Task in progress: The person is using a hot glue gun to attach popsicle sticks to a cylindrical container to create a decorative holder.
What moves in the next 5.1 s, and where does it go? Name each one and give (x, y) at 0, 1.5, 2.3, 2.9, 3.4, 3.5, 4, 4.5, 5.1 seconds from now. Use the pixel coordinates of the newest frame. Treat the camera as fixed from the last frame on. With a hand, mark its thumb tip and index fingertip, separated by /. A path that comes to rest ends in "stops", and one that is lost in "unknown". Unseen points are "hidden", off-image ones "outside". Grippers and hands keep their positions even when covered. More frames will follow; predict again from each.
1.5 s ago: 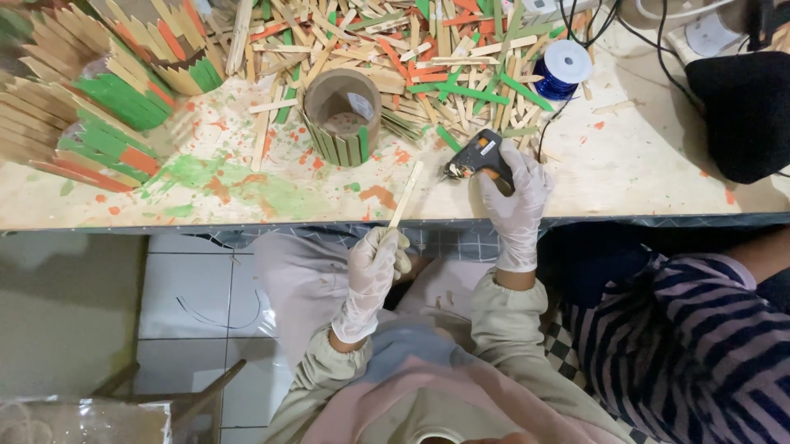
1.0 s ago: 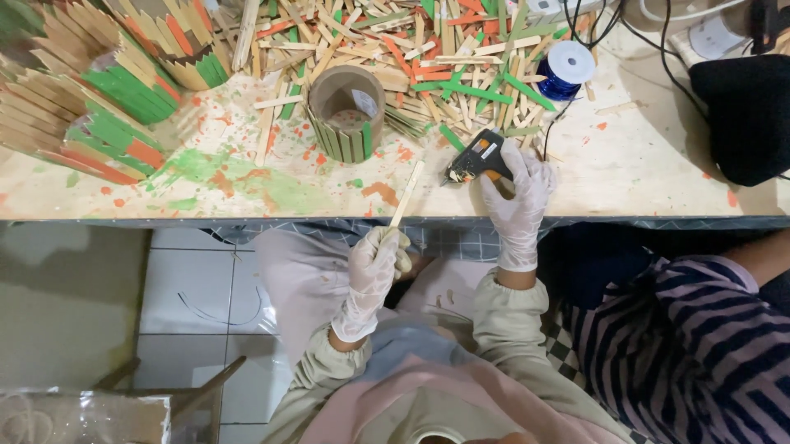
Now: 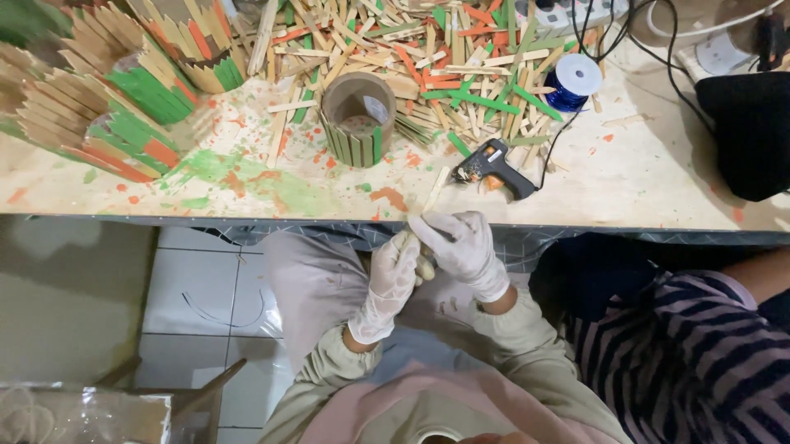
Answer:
pale popsicle stick with olive face: (433, 197) (383, 137) (381, 139) hidden hidden hidden hidden hidden hidden
wooden popsicle stick with olive face: hidden hidden hidden hidden (440, 221) (436, 220) (419, 194) (431, 198) (432, 203)
left hand: (417, 237)/(425, 254) (349, 217)/(376, 225) (352, 216)/(376, 226) (362, 220)/(387, 225) (430, 235)/(438, 244) (422, 228)/(431, 242) (404, 216)/(415, 229) (415, 219)/(423, 233) (420, 220)/(427, 237)
right hand: (427, 235)/(410, 225) (395, 131)/(378, 113) (394, 122)/(378, 105) (487, 104)/(493, 85) (459, 204)/(455, 203) (453, 214)/(448, 207) (478, 186)/(511, 155) (484, 187)/(515, 158) (487, 187)/(517, 156)

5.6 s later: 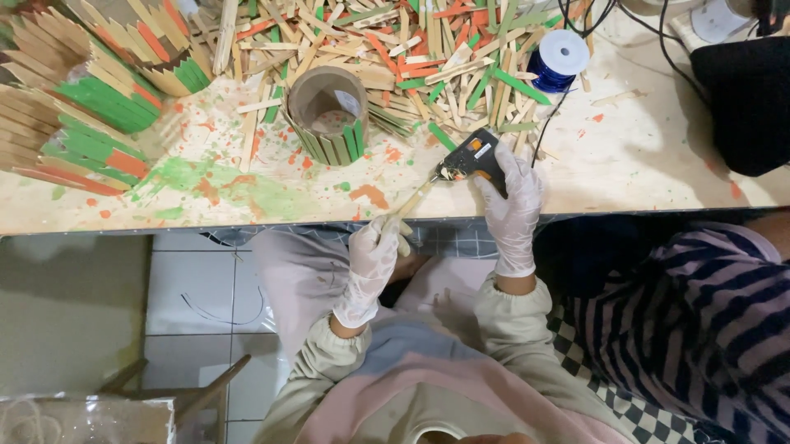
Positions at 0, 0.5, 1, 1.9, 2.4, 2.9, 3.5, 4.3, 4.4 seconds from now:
wooden popsicle stick with olive face: (412, 201) (413, 200) (400, 203) (403, 168) (369, 135) (367, 131) stops
left hand: (397, 221)/(407, 235) (395, 221)/(407, 236) (383, 227)/(396, 239) (377, 256)/(401, 240) (344, 247)/(374, 237) (350, 244)/(376, 233) (338, 244)/(379, 229) (355, 236)/(373, 223) (361, 238)/(375, 223)
right hand: (472, 180)/(499, 146) (475, 174)/(504, 145) (477, 173)/(506, 142) (433, 189)/(414, 181) (384, 140)/(375, 137) (386, 126)/(365, 120) (374, 118)/(351, 98) (369, 112)/(344, 90) (367, 113)/(343, 90)

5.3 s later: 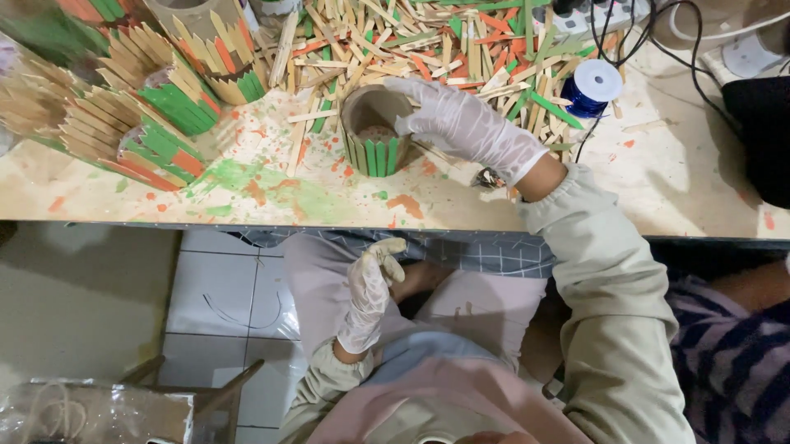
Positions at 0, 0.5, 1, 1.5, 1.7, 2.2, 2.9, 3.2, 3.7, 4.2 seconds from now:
pair of green-faced popsicle sticks: hidden hidden hidden (491, 99) (528, 62) (556, 105) (482, 211) (451, 212) (429, 221) (445, 224)
long bright green popsicle stick: (555, 111) (555, 111) (555, 111) (552, 104) (551, 101) (548, 96) (493, 206) (536, 173) (492, 139) (492, 139)
left hand: (366, 254)/(404, 243) (376, 249)/(401, 241) (375, 255)/(401, 241) (375, 260)/(403, 256) (384, 258)/(412, 248) (389, 253)/(413, 257) (471, 239)/(440, 193) (448, 228)/(452, 251) (432, 243)/(440, 238) (443, 245)/(450, 236)
right hand: (398, 127)/(386, 86) (482, 117)/(482, 106) (468, 144)/(474, 142) (490, 102)/(483, 105) (527, 76)/(528, 35) (555, 112)/(554, 103) (503, 209)/(508, 197) (519, 184)/(527, 179) (493, 197)/(530, 171) (490, 191)/(530, 164)

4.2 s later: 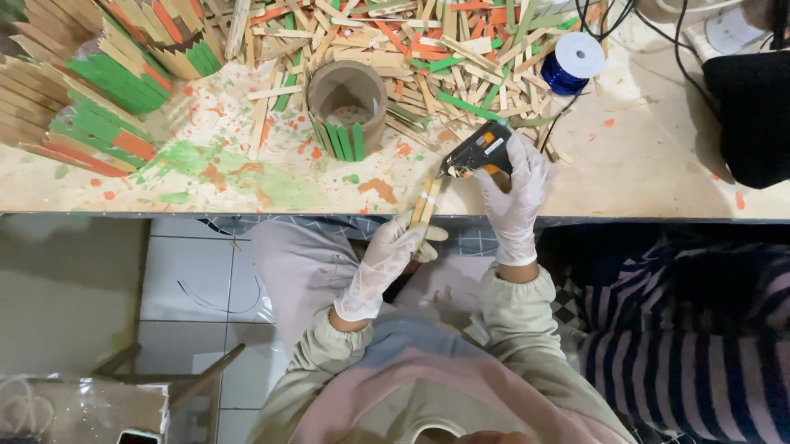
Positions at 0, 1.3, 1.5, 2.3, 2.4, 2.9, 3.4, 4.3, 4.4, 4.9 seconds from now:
pair of green-faced popsicle sticks: (426, 202) (419, 198) (422, 199) (421, 200) (419, 199) (420, 200) (431, 206) (413, 192) (412, 194) (422, 188)
left hand: (424, 224)/(431, 215) (420, 218)/(425, 207) (423, 219)/(429, 212) (420, 222)/(427, 212) (417, 222)/(425, 208) (421, 223)/(427, 219) (427, 229)/(435, 224) (411, 220)/(420, 212) (408, 214)/(418, 206) (403, 200)/(415, 196)
right hand: (472, 166)/(514, 137) (477, 175)/(512, 146) (478, 174)/(513, 146) (480, 172)/(515, 146) (480, 171)/(516, 145) (482, 172)/(520, 146) (480, 171)/(517, 145) (482, 158)/(523, 132) (473, 159)/(516, 128) (405, 242)/(401, 241)

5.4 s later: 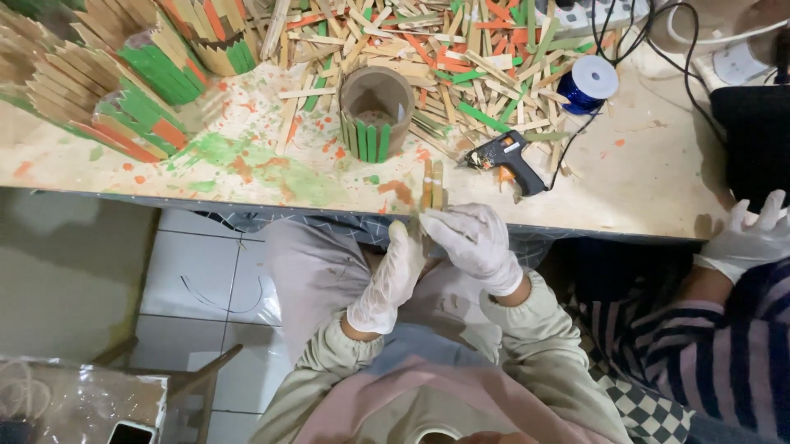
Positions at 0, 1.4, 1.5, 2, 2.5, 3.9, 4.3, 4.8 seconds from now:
pair of green-faced popsicle sticks: (432, 189) (399, 138) (398, 138) (393, 136) stops
left hand: (410, 214)/(422, 190) (337, 212)/(347, 171) (337, 211)/(341, 168) (394, 164)/(320, 122) (407, 147)/(335, 111) stops
right hand: (430, 232)/(420, 224) (405, 130)/(403, 124) (404, 129)/(401, 122) (393, 120)/(395, 116) (388, 115)/(394, 113) (395, 116)/(387, 103) stops

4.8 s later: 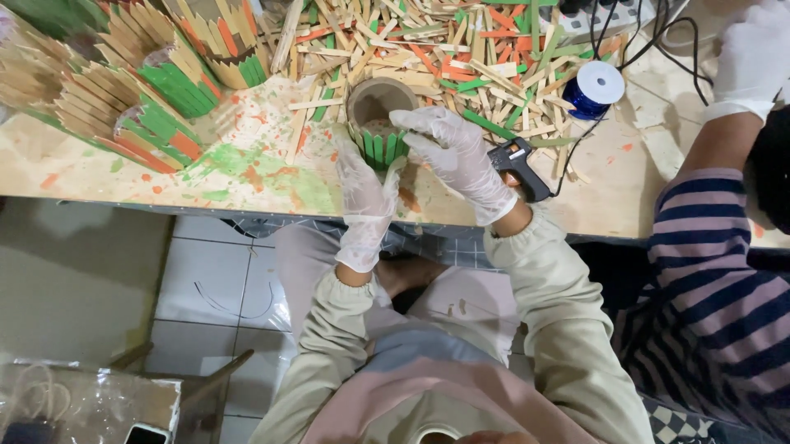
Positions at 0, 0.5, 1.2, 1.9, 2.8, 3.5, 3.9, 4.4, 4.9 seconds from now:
black hot glue gun: (513, 162) (513, 162) (513, 162) (513, 162) (543, 153) (533, 155) (534, 155) (549, 149) (521, 156)
olive green popsicle sticks: hidden hidden hidden (458, 203) (453, 163) (462, 172) (465, 171) (465, 174) (458, 171)
left hand: (410, 158)/(343, 128) (418, 173)/(338, 129) (383, 166)/(329, 139) (441, 234)/(440, 232) (448, 192)/(447, 197) (450, 200)/(448, 207) (450, 198)/(448, 208) (450, 198)/(445, 211) (443, 202)/(434, 222)
right hand: (399, 136)/(396, 119) (449, 152)/(457, 115) (499, 86)/(525, 80) (450, 207)/(453, 200) (526, 175)/(573, 162) (523, 176)/(562, 158) (526, 176)/(565, 160) (532, 175)/(573, 161) (500, 193)/(501, 183)

